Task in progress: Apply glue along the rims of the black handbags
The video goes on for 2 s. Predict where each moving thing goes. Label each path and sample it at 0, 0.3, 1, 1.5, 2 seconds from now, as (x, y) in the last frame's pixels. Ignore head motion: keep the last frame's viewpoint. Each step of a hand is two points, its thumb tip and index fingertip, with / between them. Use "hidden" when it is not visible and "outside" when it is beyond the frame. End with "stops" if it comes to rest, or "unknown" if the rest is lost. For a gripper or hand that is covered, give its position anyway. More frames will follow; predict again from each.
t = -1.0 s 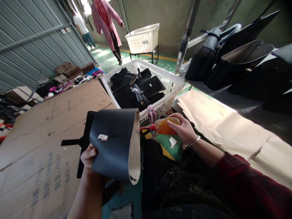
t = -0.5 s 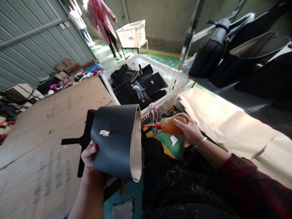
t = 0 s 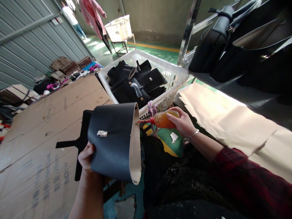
amber glue bottle with red nozzle: (163, 120) (164, 122) (164, 126) (167, 131) (169, 141)
right hand: (166, 115)/(168, 114) (166, 117)/(169, 116) (166, 121)/(169, 120) (167, 124)/(169, 123) (169, 134)/(170, 132)

